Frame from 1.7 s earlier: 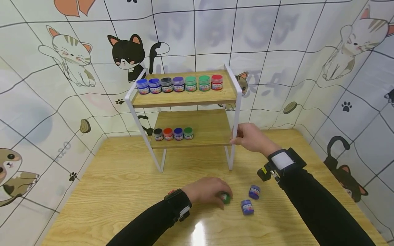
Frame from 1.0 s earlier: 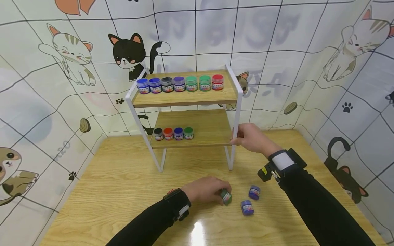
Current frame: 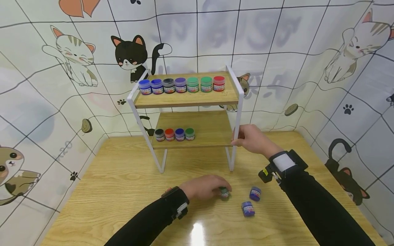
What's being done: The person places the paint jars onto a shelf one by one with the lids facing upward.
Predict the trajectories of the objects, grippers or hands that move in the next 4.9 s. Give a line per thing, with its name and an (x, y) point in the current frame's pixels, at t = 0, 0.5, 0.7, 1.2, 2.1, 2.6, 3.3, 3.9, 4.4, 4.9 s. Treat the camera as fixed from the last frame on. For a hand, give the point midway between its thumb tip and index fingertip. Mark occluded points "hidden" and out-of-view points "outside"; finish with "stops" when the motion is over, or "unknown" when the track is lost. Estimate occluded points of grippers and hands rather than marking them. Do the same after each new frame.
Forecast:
green paint jar: (224, 193) (219, 186) (216, 184) (211, 178) (214, 159) (208, 143) (201, 132) stops
left hand: (228, 192) (223, 187) (221, 185) (218, 179) (219, 161) (213, 145) (205, 132) (205, 134) (206, 135) (211, 135)

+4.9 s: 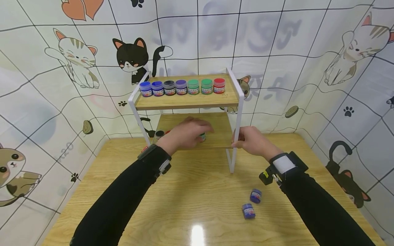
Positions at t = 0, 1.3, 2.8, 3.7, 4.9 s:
blue paint jar: (248, 211) (248, 211) (244, 210) (238, 200) (230, 196)
left hand: (211, 137) (234, 201) (247, 213) (242, 202) (234, 197)

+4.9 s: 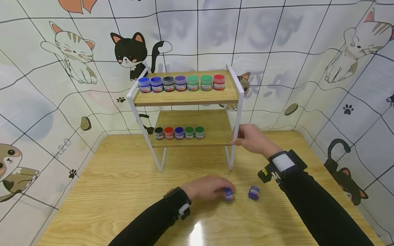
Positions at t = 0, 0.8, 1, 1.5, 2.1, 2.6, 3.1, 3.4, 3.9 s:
blue paint jar: (228, 193) (222, 184) (221, 180) (218, 165) (216, 143) (212, 131) stops
left hand: (233, 194) (226, 185) (225, 181) (223, 166) (221, 143) (215, 130) (216, 133) (215, 133) (213, 130)

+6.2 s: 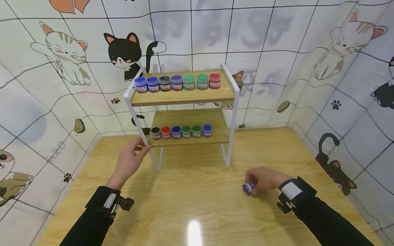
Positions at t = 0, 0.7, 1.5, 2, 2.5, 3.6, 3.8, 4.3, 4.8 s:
dark blue paint jar: (249, 188) (245, 184) (241, 185) (232, 176) (223, 158) hidden hidden hidden hidden
right hand: (254, 190) (248, 187) (243, 187) (233, 178) (224, 161) (220, 126) (219, 123) (219, 125) (211, 130)

